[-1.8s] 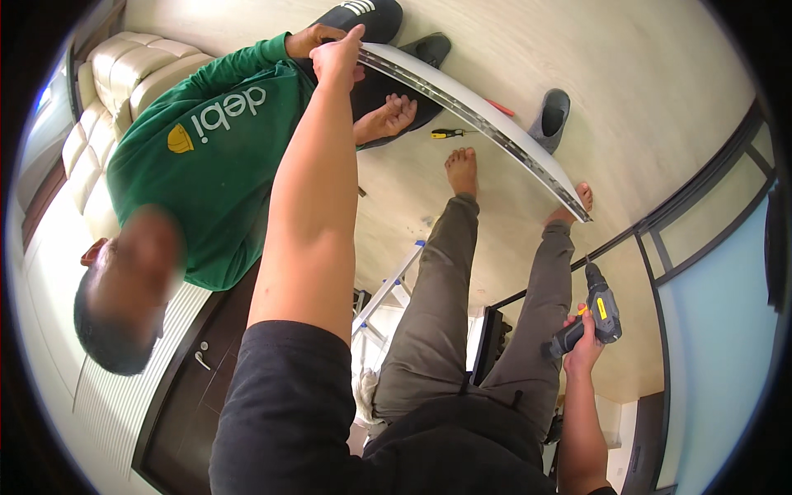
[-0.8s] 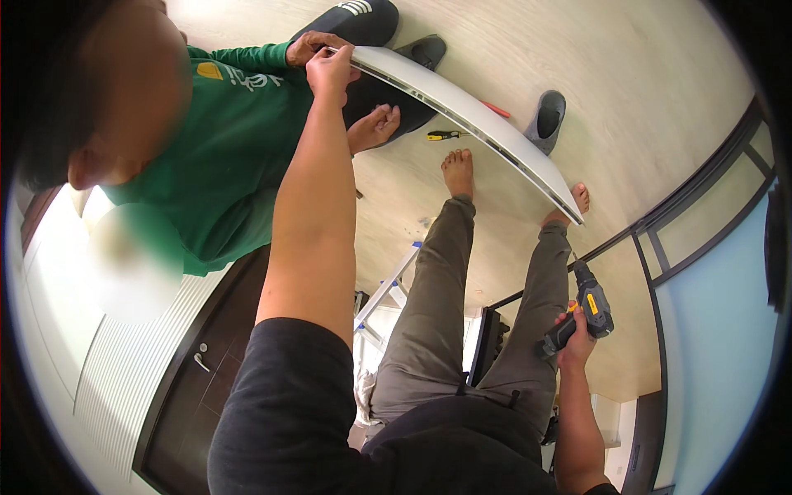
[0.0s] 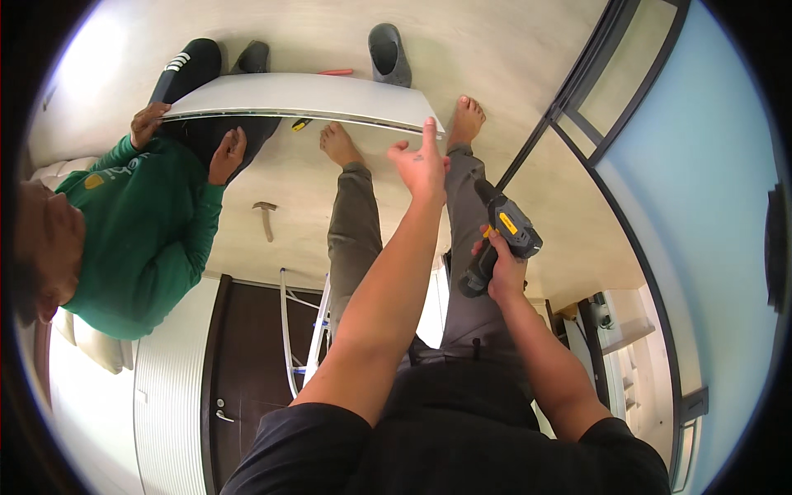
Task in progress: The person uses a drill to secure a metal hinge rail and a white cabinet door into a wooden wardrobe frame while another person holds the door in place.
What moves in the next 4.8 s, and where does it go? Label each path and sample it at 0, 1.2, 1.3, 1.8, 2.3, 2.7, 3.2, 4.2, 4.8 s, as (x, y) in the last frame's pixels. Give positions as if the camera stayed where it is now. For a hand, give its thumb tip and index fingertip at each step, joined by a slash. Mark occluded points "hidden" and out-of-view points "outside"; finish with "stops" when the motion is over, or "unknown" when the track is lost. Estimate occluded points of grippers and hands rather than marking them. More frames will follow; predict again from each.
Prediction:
grey and yellow cordless drill: (507, 229) (470, 203) (468, 204) (465, 203) (464, 202) (459, 201) (458, 200) (465, 193) (469, 191)
left hand: (427, 122)/(408, 142) (438, 147)/(456, 147) (438, 147)/(456, 147) (439, 142)/(452, 145) (439, 138)/(450, 139) (438, 138)/(452, 139) (446, 162)/(445, 155) (447, 154)/(446, 155) (449, 153)/(446, 149)
right hand: (491, 230)/(493, 223) (457, 225)/(480, 181) (456, 225)/(479, 181) (454, 222)/(476, 178) (454, 222)/(475, 177) (454, 218)/(471, 172) (476, 216)/(456, 165) (480, 216)/(457, 158) (478, 212)/(455, 156)

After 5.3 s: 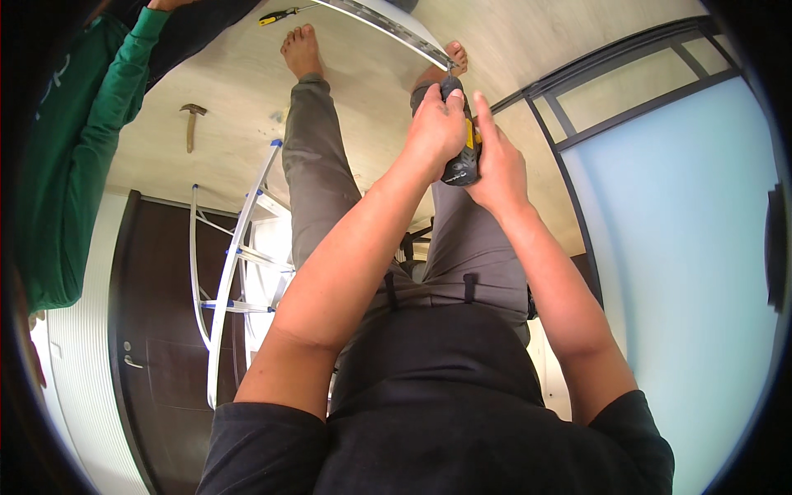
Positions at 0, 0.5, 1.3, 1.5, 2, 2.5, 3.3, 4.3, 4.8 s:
grey and yellow cordless drill: (463, 136) (460, 140) (460, 137) (460, 135) (458, 135) (459, 127) (474, 125) (455, 120) (446, 118)
white cabinet door with metal rail: (371, 10) (371, 10) (371, 10) (371, 10) (371, 10) (371, 10) (371, 10) (299, 1) (357, 22)
left hand: (453, 91)/(438, 87) (453, 95)/(440, 93) (452, 92)/(443, 92) (452, 91)/(445, 93) (452, 91)/(448, 100) (459, 82)/(451, 90) (413, 52)/(389, 43) (478, 107)/(453, 88) (465, 139)/(430, 100)
right hand: (458, 159)/(472, 98) (457, 162)/(473, 109) (453, 159)/(472, 102) (452, 157)/(472, 100) (451, 157)/(473, 100) (450, 151)/(477, 95) (455, 147)/(479, 90) (455, 137)/(475, 98) (445, 158)/(465, 101)

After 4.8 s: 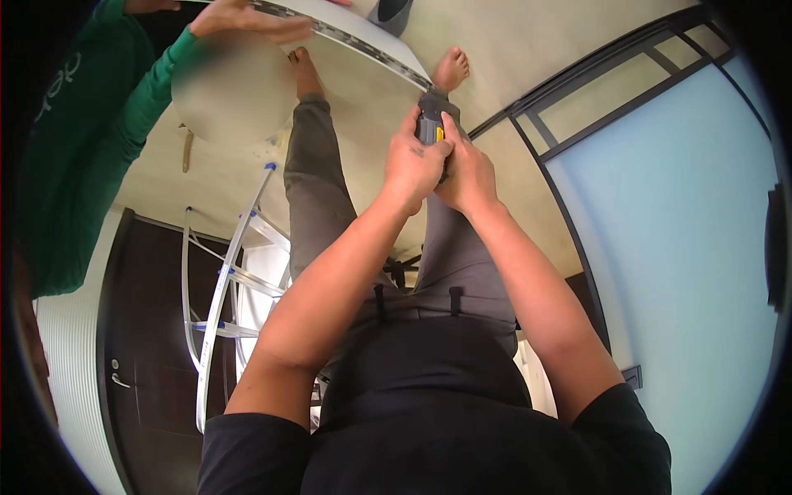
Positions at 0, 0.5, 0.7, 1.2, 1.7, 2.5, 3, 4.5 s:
grey and yellow cordless drill: (432, 127) (429, 129) (430, 128) (430, 128) (430, 129) (429, 129) (427, 131) (409, 156)
left hand: (450, 143)/(417, 113) (443, 149)/(413, 117) (443, 150)/(413, 118) (442, 149)/(412, 116) (442, 150)/(412, 116) (441, 150)/(412, 117) (439, 150)/(412, 116) (414, 121)/(398, 108)

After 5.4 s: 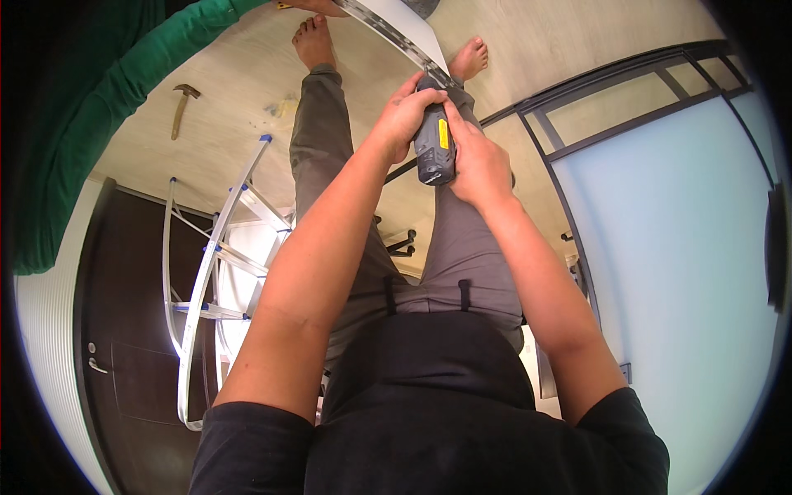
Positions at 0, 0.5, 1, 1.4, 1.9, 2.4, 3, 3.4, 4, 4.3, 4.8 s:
grey and yellow cordless drill: (433, 136) (442, 132) (442, 125) (446, 120) (446, 119) stops
left hand: (446, 93)/(427, 77) (443, 110)/(435, 116) (445, 114)/(426, 104) (447, 113)/(428, 104) (450, 112)/(431, 105) stops
right hand: (443, 157)/(452, 98) (474, 147)/(444, 96) (481, 150)/(446, 93) (482, 147)/(452, 92) stops

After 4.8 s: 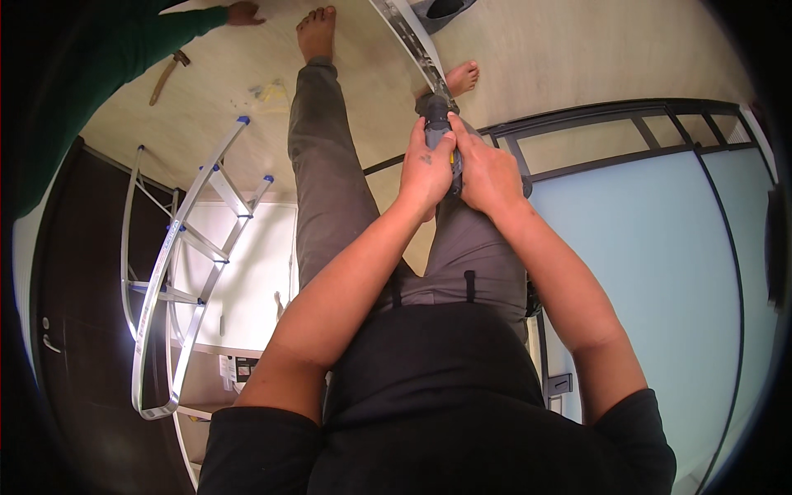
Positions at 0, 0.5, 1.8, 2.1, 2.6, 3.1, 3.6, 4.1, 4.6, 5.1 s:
grey and yellow cordless drill: (442, 139) (441, 139) (452, 144) (452, 148) (444, 149) (445, 151) (444, 152) (442, 152) (444, 159) (446, 183)
left hand: (448, 134)/(425, 120) (447, 132)/(423, 117) (458, 131)/(429, 117) (454, 128)/(432, 118) (429, 88)/(436, 94) (435, 85)/(445, 88) (436, 83)/(446, 88) (437, 83)/(445, 90) (436, 86)/(443, 92) (416, 81)/(410, 88)
right hand: (469, 174)/(456, 115) (468, 169)/(452, 114) (473, 167)/(462, 113) (472, 171)/(462, 113) (468, 179)/(462, 115) (463, 181)/(462, 116) (456, 181)/(461, 117) (454, 183)/(459, 117) (459, 190)/(459, 124) (456, 207)/(463, 150)

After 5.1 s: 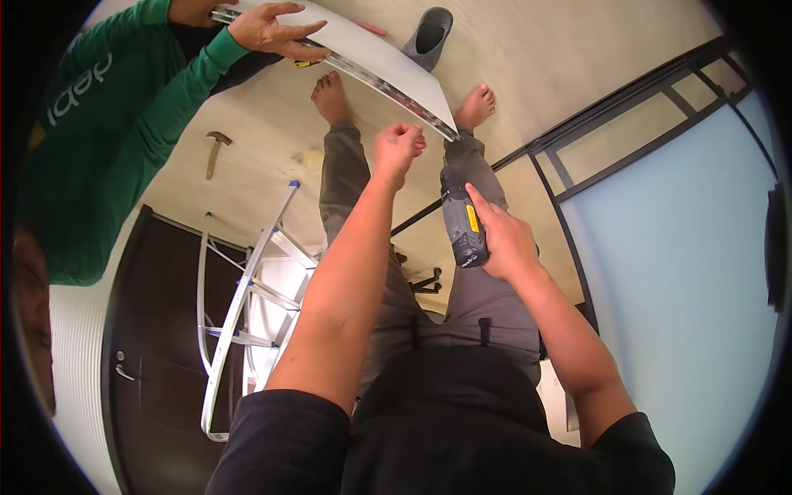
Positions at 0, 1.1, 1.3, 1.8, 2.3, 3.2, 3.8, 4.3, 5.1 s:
grey and yellow cordless drill: (463, 220) (450, 204) (413, 178) (409, 169) (407, 162) (394, 135) stops
left hand: (418, 126)/(415, 134) (349, 121)/(345, 127) (328, 119)/(325, 124) (350, 111)/(357, 110) (394, 109)/(399, 94) (407, 152)/(376, 115) stops
right hand: (480, 242)/(471, 184) (457, 225)/(456, 159) (425, 200)/(417, 134) (415, 192)/(416, 129) (412, 188)/(409, 120) (368, 179)/(395, 132) (361, 176)/(393, 130) (359, 177)/(389, 136) (364, 182)/(396, 134)

